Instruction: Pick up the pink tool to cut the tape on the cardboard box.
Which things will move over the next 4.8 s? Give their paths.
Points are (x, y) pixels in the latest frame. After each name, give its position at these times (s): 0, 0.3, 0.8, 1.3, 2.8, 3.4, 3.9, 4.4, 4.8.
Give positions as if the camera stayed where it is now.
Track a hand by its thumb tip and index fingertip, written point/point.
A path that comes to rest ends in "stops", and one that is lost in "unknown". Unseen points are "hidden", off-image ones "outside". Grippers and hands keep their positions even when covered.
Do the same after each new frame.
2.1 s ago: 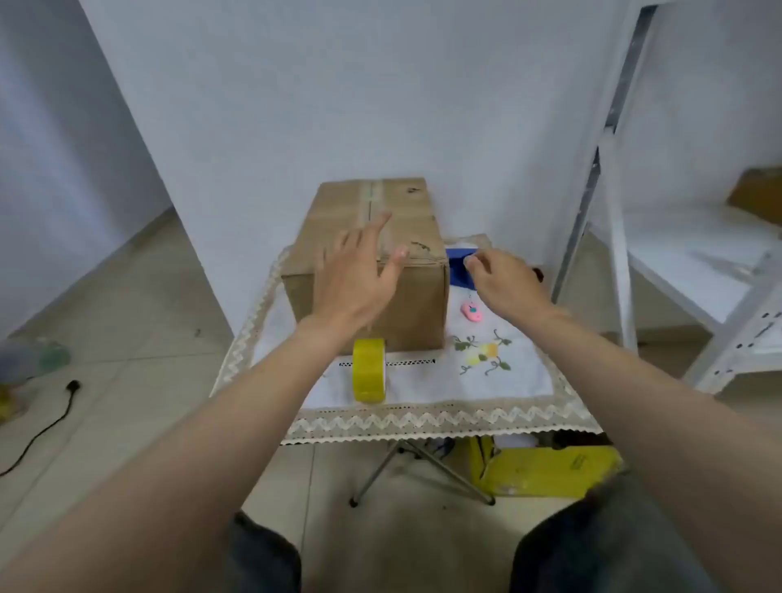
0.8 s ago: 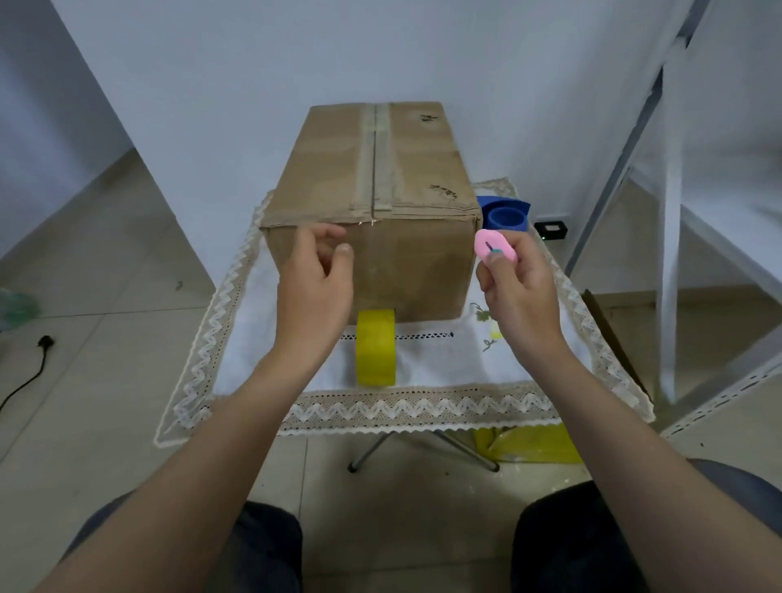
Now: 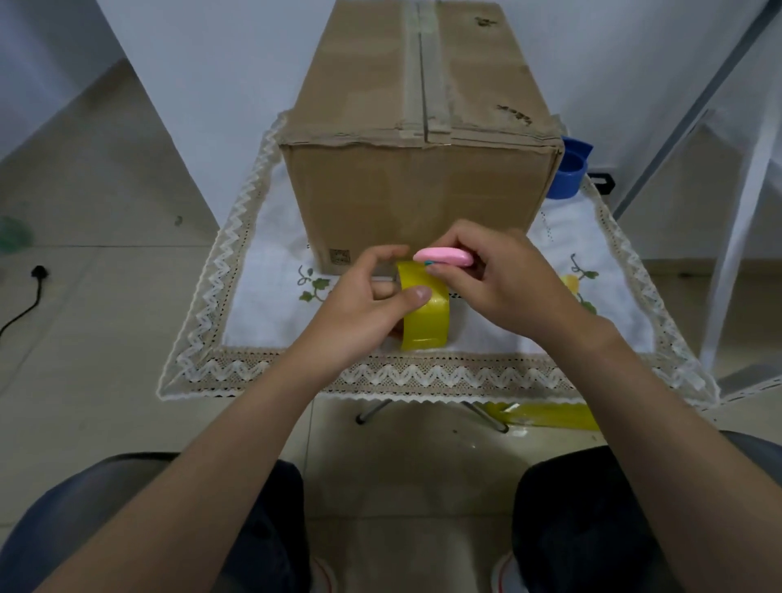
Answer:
small pink cutter: (444, 257) (437, 252) (424, 249) (410, 246) (453, 254) (461, 244) (429, 251) (431, 253) (466, 262)
yellow tape roll: (424, 306) (422, 309) (420, 309) (418, 308) (419, 309) (422, 317) (422, 320) (422, 321) (422, 332)
right hand: (429, 263)/(435, 260) (423, 262)/(425, 255) (408, 255)/(417, 250) (395, 245)/(404, 244) (431, 264)/(447, 263) (439, 249)/(464, 251) (410, 261)/(428, 254) (411, 263)/(429, 261) (446, 267)/(470, 272)

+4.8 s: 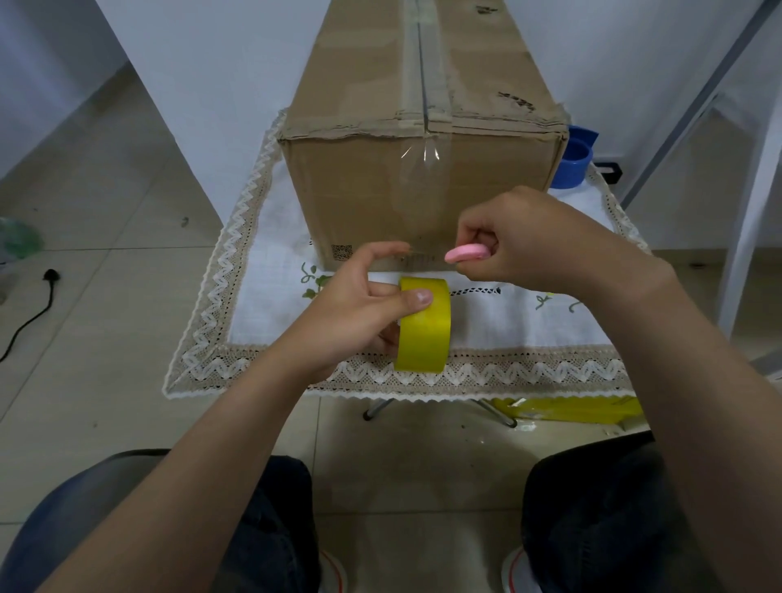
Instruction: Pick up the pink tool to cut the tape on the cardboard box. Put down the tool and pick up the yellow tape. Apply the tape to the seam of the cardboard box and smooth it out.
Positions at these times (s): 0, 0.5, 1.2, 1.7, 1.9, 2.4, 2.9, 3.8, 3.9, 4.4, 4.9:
small pink cutter: (468, 253) (532, 256) (542, 254) (549, 253) (549, 253) (549, 253) (549, 253) (549, 253) (549, 253) (549, 253) hidden
yellow tape roll: (424, 324) (433, 323) (434, 323) (432, 333) (457, 301) (572, 265) (613, 217) (609, 227) stops
left hand: (429, 290)/(413, 246) (437, 284)/(421, 248) (438, 282)/(424, 248) (436, 282)/(424, 253) (403, 239)/(423, 254) (416, 252)/(430, 272) (409, 255)/(417, 274) (409, 251)/(405, 281) (409, 252)/(403, 283) (405, 249)/(403, 275) (403, 250)/(408, 270)
right hand: (448, 259)/(472, 263) (516, 257)/(527, 264) (538, 241)/(544, 257) (432, 287)/(442, 323) (449, 279)/(465, 304) (558, 250)/(589, 266) (601, 231)/(599, 222) (423, 111)/(416, 101) (407, 114)/(396, 110) (398, 117)/(397, 99) (400, 170)/(416, 100)

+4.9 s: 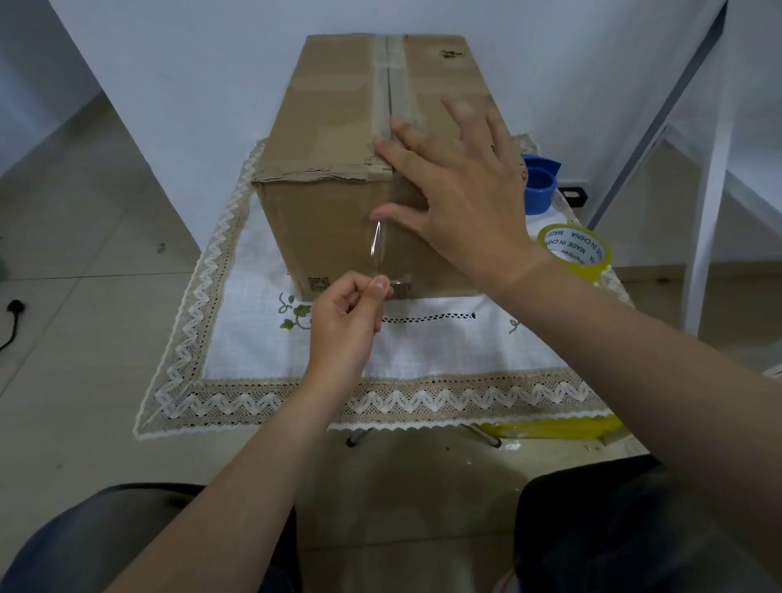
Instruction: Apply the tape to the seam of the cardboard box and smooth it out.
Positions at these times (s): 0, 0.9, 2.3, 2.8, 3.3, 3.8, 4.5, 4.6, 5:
right hand: (372, 205)/(386, 140) (387, 213)/(413, 135) (405, 208)/(420, 147) (382, 218)/(423, 156) (375, 202)/(434, 161) (375, 188)/(430, 158) (393, 244)/(429, 162) (393, 244)/(429, 160) (405, 248)/(441, 159)

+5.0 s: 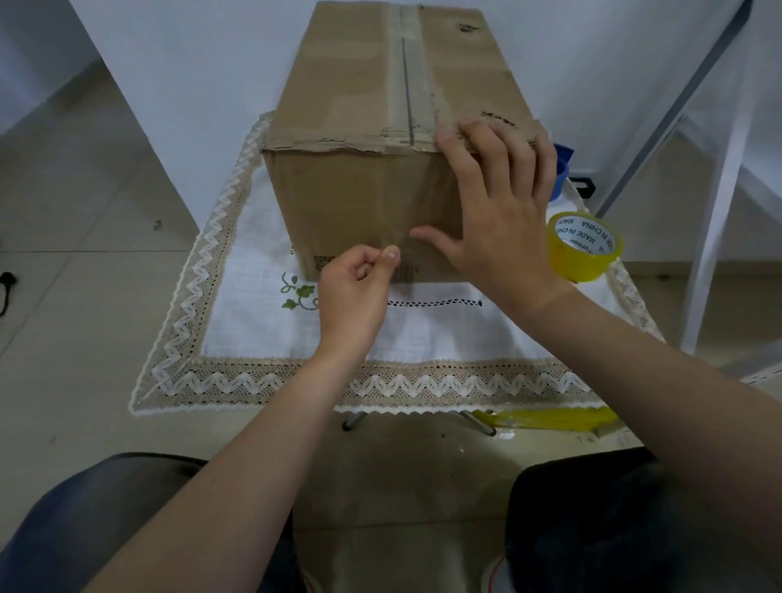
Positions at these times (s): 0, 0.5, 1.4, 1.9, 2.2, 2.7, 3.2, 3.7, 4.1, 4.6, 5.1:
left hand: (390, 247)/(395, 268) (391, 245)/(396, 270) (390, 245)/(399, 253) (396, 258)/(404, 253) (393, 278)/(401, 287) (377, 271)/(387, 272) (398, 127)/(392, 121) (403, 137)/(394, 123) (414, 138)/(397, 126) (410, 132)/(418, 113) (415, 163)/(410, 119)
right hand: (414, 228)/(456, 135) (420, 238)/(456, 138) (389, 233)/(450, 140) (379, 231)/(454, 138) (379, 232)/(454, 136) (376, 234)/(452, 133) (399, 150)/(450, 139) (419, 145)/(439, 142) (422, 128)/(448, 131) (414, 137)/(427, 116) (428, 159)/(435, 122)

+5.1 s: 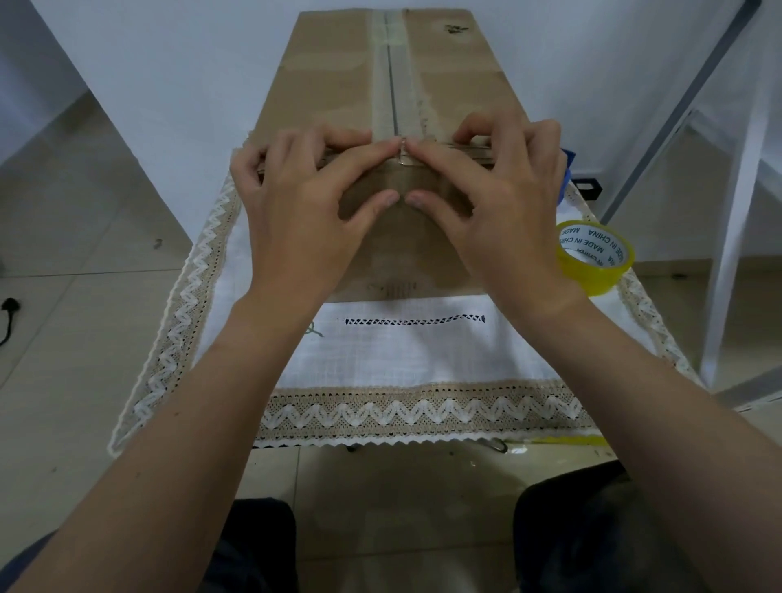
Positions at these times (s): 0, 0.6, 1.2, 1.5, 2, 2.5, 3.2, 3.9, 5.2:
left hand: (398, 183)/(390, 136) (394, 195)/(388, 138) (396, 195)/(388, 137) (396, 196)/(388, 138) (396, 148)/(394, 129) (403, 222)/(379, 141) (395, 184)/(390, 141) (396, 202)/(382, 142) (391, 162)/(385, 138)
right hand: (413, 178)/(420, 136) (418, 187)/(420, 144) (417, 207)/(421, 150) (411, 197)/(418, 150) (409, 148)/(427, 152) (396, 222)/(434, 147) (415, 167)/(422, 134) (414, 183)/(428, 135) (408, 149)/(406, 130)

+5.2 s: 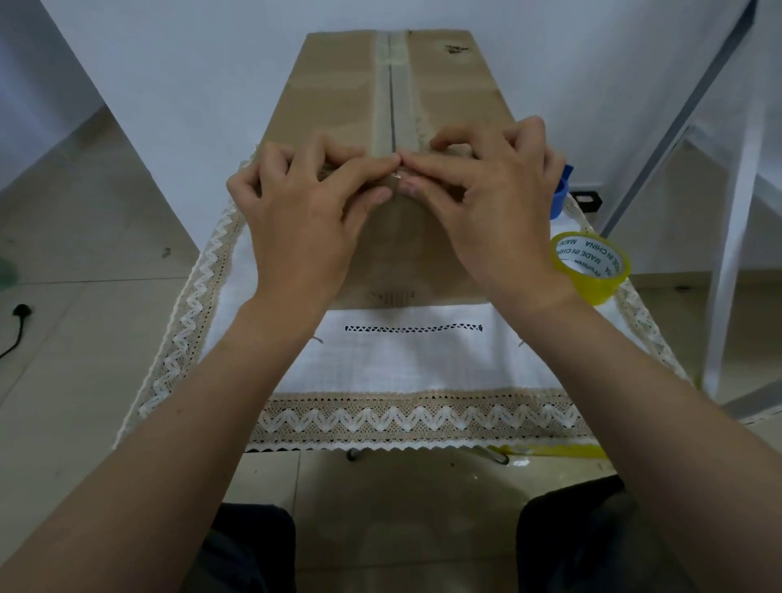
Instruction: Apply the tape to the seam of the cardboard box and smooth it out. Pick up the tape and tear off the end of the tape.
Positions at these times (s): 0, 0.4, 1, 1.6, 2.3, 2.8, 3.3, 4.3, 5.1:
yellow tape roll: (588, 265) (588, 265) (588, 265) (553, 261) (445, 314) (421, 312) (420, 320) (415, 320) (413, 308)
left hand: (389, 176)/(384, 153) (384, 276)/(372, 155) (446, 214)/(422, 181) (532, 234)/(524, 268) (459, 293)/(461, 320) (428, 322)/(419, 342) (428, 327)/(429, 339) (459, 349)/(444, 351) (461, 343)/(448, 341)
right hand: (406, 164)/(405, 146) (404, 259)/(427, 157) (531, 219)/(530, 197) (592, 270)/(573, 231) (487, 293)/(483, 262) (452, 306)/(448, 273) (457, 317)/(464, 311) (462, 336)/(482, 313) (467, 330)/(499, 316)

